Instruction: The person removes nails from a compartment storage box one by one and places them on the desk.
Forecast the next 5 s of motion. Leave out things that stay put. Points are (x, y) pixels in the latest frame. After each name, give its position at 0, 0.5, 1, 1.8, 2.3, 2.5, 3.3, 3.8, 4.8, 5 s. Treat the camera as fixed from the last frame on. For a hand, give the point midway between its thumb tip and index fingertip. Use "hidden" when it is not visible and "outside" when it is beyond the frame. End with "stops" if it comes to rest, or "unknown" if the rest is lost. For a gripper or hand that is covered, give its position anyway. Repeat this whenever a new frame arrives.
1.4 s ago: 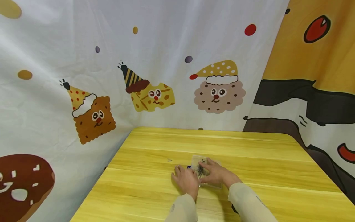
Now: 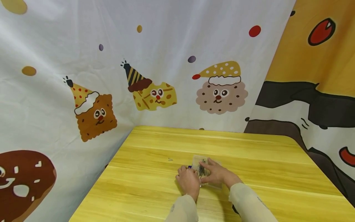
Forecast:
left hand: (197, 173) (197, 174) (197, 176) (197, 177) (198, 179) (198, 179) (186, 165) (170, 160) (165, 163) (165, 164)

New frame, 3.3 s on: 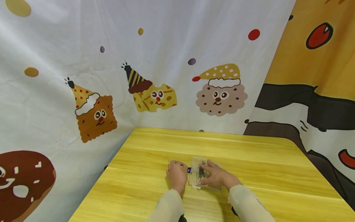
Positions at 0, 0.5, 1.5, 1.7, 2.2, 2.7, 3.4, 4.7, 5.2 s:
left hand: (186, 167) (170, 162) (164, 165) (164, 165) (164, 165) (166, 162) (188, 165) (196, 175) (197, 176)

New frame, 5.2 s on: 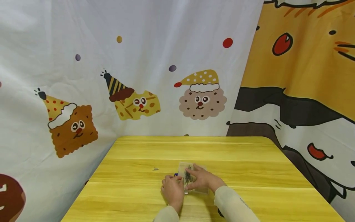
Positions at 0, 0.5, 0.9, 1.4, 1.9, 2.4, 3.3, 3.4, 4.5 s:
left hand: (183, 180) (183, 180) (184, 180) (184, 181) (184, 181) (183, 181) (184, 183) (184, 184) (185, 189)

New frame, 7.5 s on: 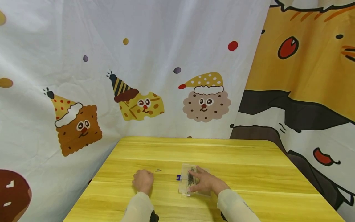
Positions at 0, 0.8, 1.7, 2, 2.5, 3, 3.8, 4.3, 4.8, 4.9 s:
left hand: (150, 178) (151, 177) (161, 170) (165, 170) (170, 170) (175, 172) (177, 174) (182, 173) (191, 174) (192, 174)

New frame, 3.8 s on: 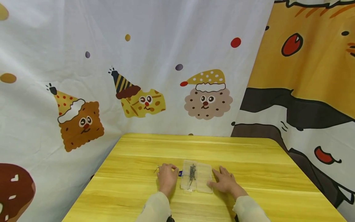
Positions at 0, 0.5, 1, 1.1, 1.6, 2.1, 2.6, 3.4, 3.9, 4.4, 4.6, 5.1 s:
left hand: (178, 171) (183, 170) (192, 171) (193, 171) (195, 173) (195, 174) (195, 175) (194, 177) (193, 177) (192, 173) (192, 172) (187, 167)

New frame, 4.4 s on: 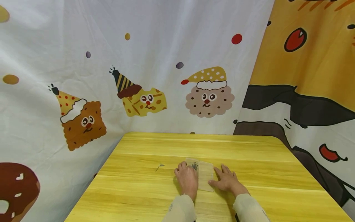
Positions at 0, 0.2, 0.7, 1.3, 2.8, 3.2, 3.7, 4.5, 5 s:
long metal nail: hidden hidden (191, 161) (175, 155) (151, 164) (151, 165) (151, 165) (152, 166) hidden
left hand: (194, 172) (193, 170) (188, 166) (173, 161) (145, 169) (144, 170) (144, 170) (144, 166) (157, 158)

